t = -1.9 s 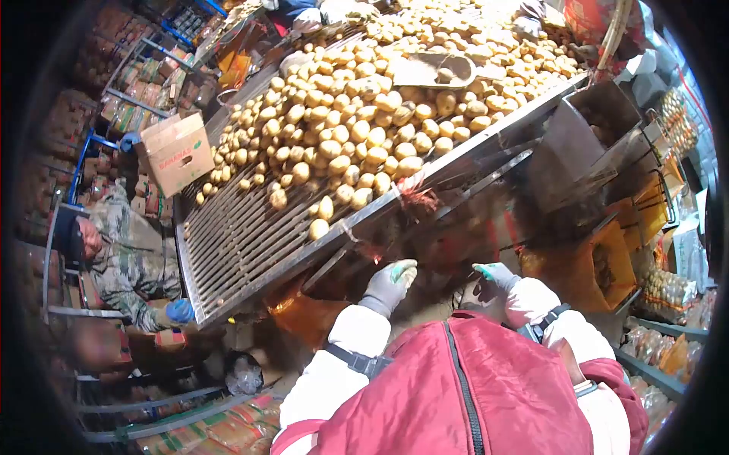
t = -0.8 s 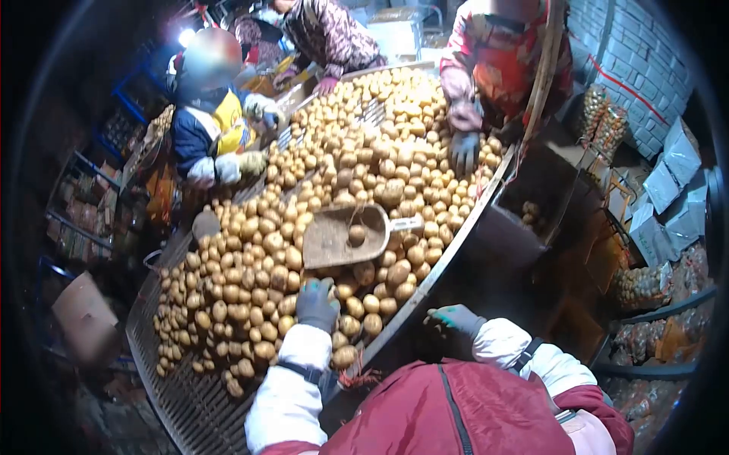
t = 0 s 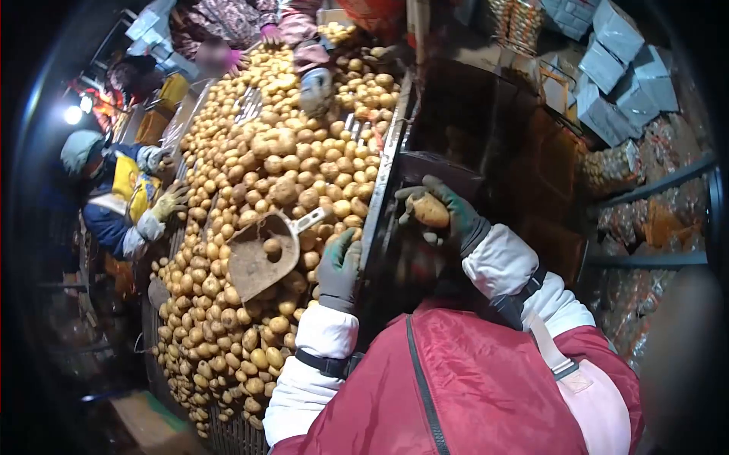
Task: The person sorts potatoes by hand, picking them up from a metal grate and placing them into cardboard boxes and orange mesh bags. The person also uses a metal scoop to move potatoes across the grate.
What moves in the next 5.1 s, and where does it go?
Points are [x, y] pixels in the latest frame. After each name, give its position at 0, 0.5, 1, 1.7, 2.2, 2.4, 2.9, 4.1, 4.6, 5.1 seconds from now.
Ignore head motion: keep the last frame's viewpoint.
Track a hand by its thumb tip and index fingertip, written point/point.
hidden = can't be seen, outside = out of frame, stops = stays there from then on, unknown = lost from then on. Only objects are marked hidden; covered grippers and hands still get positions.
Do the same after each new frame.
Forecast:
large oblong potato: [429, 210] [503, 171] [444, 185] [320, 261] [330, 234] [374, 214] [573, 227] hidden hidden hidden
thin dry stem: [262, 227] [262, 227] [262, 227] [262, 227] [262, 227] [262, 227] [262, 227] [262, 227] [260, 221] [281, 329]
left hand: [358, 245]/[352, 232] [377, 240]/[363, 215] [411, 192]/[376, 169] [297, 255]/[304, 255] [305, 228]/[317, 225] [361, 212]/[356, 199] [430, 199]/[434, 191] [268, 292]/[263, 283] [261, 223]/[259, 219] [277, 337]/[276, 333]
right hand: [432, 180]/[403, 201] [514, 161]/[495, 153] [437, 168]/[416, 180] [317, 245]/[313, 255] [332, 240]/[318, 226] [375, 225]/[363, 207] [575, 224]/[568, 222] [306, 233]/[299, 221] [315, 241]/[305, 228] [320, 240]/[325, 238]

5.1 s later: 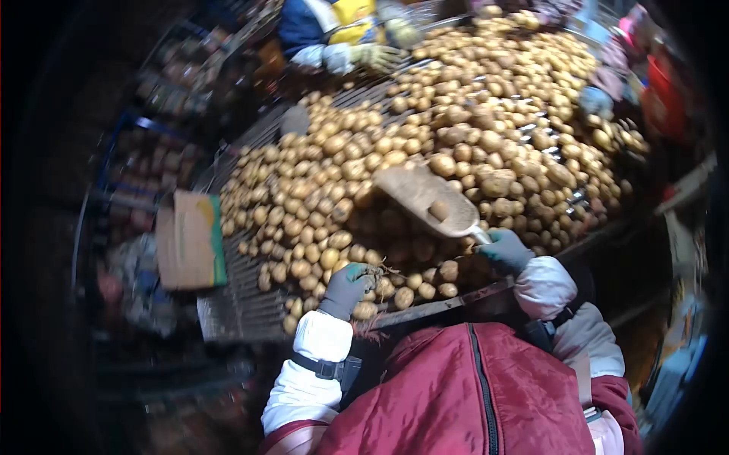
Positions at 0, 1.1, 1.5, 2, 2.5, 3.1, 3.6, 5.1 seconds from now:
metal scoop: [431, 201] [329, 293] [293, 314] [254, 322] [264, 304] [295, 280] [314, 250] [427, 127]
left hand: [370, 276]/[373, 272] [337, 331]/[345, 324] [292, 334]/[312, 326] [238, 322]/[239, 318] [247, 303]/[256, 298] [267, 265]/[284, 257] [294, 236]/[312, 231] [432, 117]/[418, 128]
right hand: [478, 249]/[481, 248] [386, 317]/[388, 310] [335, 335]/[341, 319] [299, 346]/[304, 341] [298, 340]/[305, 338] [335, 307]/[339, 303] [359, 291]/[364, 289] [466, 197]/[466, 199]

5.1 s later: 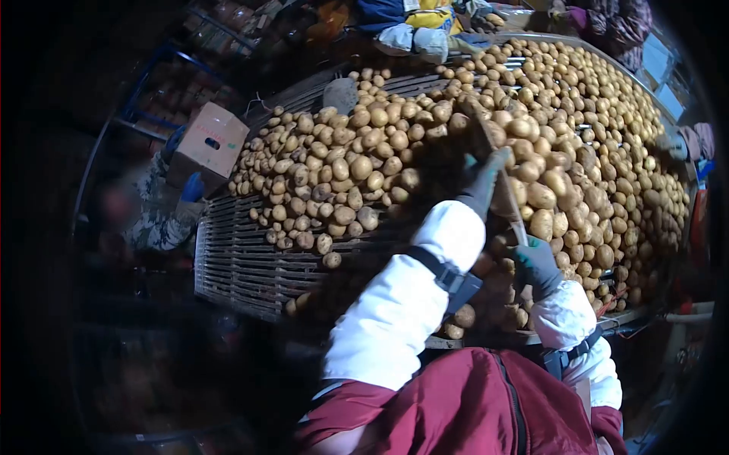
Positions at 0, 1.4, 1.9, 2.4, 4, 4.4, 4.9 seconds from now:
metal scoop: [492, 154] [280, 208] [345, 178] [426, 142] [305, 289] [336, 245] [331, 259]
left hand: [506, 152]/[482, 151] [280, 221]/[265, 209] [354, 194]/[338, 174] [450, 164]/[412, 130] [320, 320]/[280, 300] [350, 294]/[307, 264] [301, 292]/[296, 271]
right hand: [510, 249]/[508, 248] [303, 260]/[308, 261] [364, 244]/[371, 246] [442, 229]/[444, 229] [338, 347]/[340, 346] [362, 326]/[367, 323] [374, 310]/[377, 306]

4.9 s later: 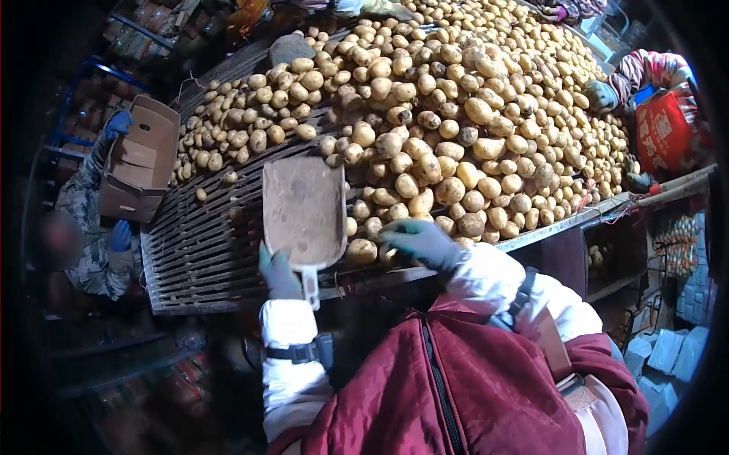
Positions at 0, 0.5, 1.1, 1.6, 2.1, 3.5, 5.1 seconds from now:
metal scoop: [304, 214] [292, 242] [306, 237] stops
large round blemished potato: hidden hidden [459, 184] [522, 189] [565, 235] hidden hidden
yellow potato: hidden hidden hidden [425, 192] [554, 192] hidden hidden
left hand: [286, 252]/[271, 232] [279, 239]/[271, 224] [431, 210]/[415, 198] [438, 199]/[421, 179] [552, 187]/[540, 172] [479, 189]/[482, 165] [590, 267]/[588, 255]
right hand: [386, 236]/[385, 235] [450, 196]/[452, 185] [457, 196]/[457, 175] [531, 170]/[515, 170] [568, 202]/[547, 198] [543, 174]/[552, 163] [619, 355]/[621, 351]

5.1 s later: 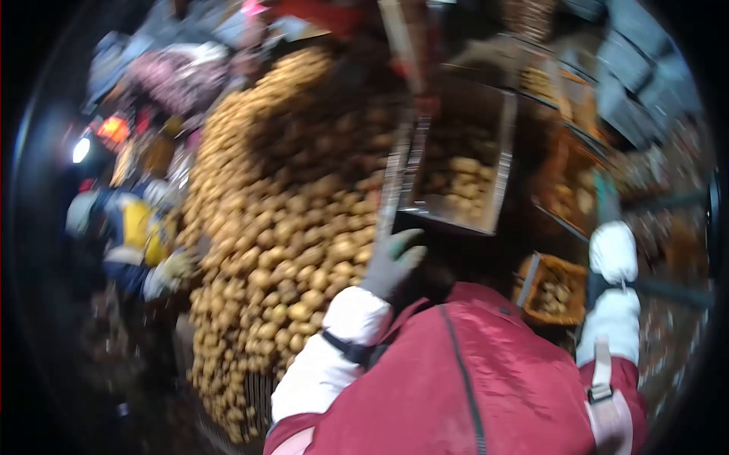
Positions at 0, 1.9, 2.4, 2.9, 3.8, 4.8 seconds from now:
oval yellow potato: hidden hidden hidden hidden [310, 301] [557, 143]
round yellow potato: hidden hidden hidden [298, 310] [335, 300] [561, 169]
left hand: [420, 252]/[415, 236] [362, 245]/[364, 231] [256, 329]/[254, 323] [304, 311]/[285, 300] [324, 308]/[296, 285] [367, 250]/[364, 235]
right hand: [594, 177]/[592, 171] [581, 170]/[586, 162] [387, 192]/[381, 192] [307, 307]/[302, 295] [301, 287]/[310, 307] [570, 137]/[553, 140]

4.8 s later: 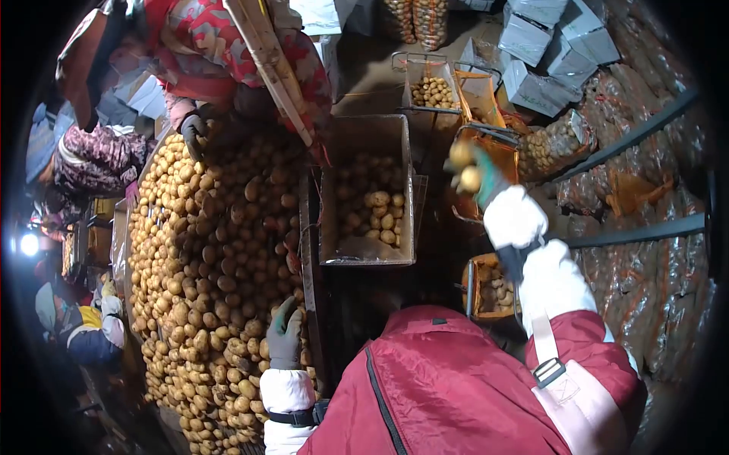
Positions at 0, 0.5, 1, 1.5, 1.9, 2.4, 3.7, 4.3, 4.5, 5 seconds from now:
round yellow potato: [470, 179] [438, 204] hidden hidden hidden hidden hidden hidden hidden hidden
round tan potato: hidden hidden hidden hidden hidden [277, 373] [330, 294] hidden hidden hidden
large tan potato: hidden hidden hidden [224, 391] [224, 391] [224, 391] [286, 303] hidden hidden hidden
tan potato: hidden hidden hidden hidden hidden hidden hidden hidden [212, 314] [224, 330]
left hand: [298, 314]/[292, 300] [303, 311]/[297, 297] [247, 371]/[241, 365] [251, 388]/[239, 383] [263, 394]/[246, 390] [246, 389]/[239, 385] [279, 346]/[278, 335] [249, 354]/[234, 342] [245, 368]/[234, 358] [208, 347]/[188, 336]
right hand: [472, 144]/[455, 152] [440, 173]/[415, 191] [366, 178]/[360, 177] [252, 357]/[254, 360] [281, 372]/[269, 376] [257, 366]/[266, 371] [304, 276]/[304, 287] [243, 295]/[244, 290] [208, 321]/[204, 302] [218, 334]/[221, 326]

